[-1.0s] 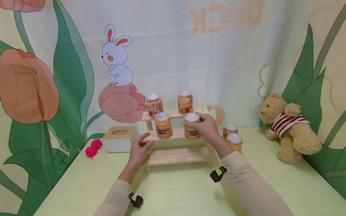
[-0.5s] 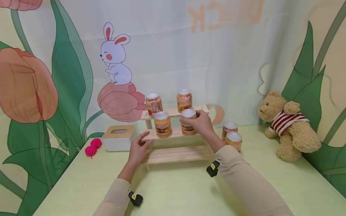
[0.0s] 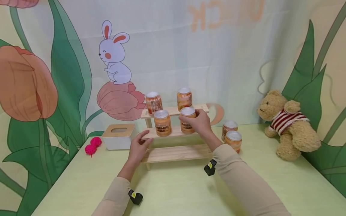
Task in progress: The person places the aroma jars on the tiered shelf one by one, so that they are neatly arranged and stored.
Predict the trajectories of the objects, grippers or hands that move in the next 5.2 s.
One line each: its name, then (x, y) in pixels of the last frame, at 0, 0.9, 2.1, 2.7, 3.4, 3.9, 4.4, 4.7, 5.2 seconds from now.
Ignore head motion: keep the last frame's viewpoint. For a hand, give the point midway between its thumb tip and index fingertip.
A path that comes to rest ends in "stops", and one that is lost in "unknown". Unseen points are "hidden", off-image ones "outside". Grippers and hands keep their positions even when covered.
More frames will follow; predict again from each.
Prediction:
right hand: (185, 114) (191, 114) (204, 121) (218, 124) (227, 127) (225, 133) (224, 134) (224, 135) (225, 132)

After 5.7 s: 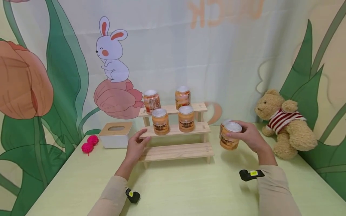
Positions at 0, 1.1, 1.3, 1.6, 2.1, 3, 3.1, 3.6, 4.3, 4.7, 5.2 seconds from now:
orange aroma jar: (230, 136) (202, 141) (195, 144) (186, 145) (175, 145) (162, 145) stops
right hand: (223, 128) (193, 133) (186, 137) (179, 136) (168, 137) (156, 137) (156, 138) (158, 137) (159, 136) (159, 136) (170, 130)

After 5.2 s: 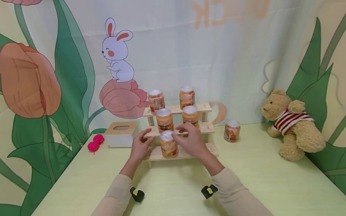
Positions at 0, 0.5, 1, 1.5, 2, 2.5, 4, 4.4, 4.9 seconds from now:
right hand: (174, 130) (182, 133) (202, 133) (222, 121) (228, 123) (229, 116) (223, 129) stops

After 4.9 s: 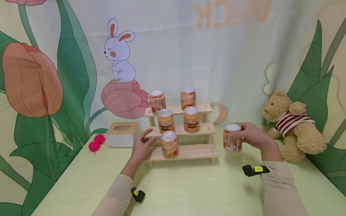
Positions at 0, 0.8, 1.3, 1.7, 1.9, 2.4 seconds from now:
orange aroma jar: (232, 138) (210, 138) (196, 141) (191, 143) (189, 143) hidden
right hand: (223, 130) (200, 132) (188, 132) (184, 133) (184, 134) unknown

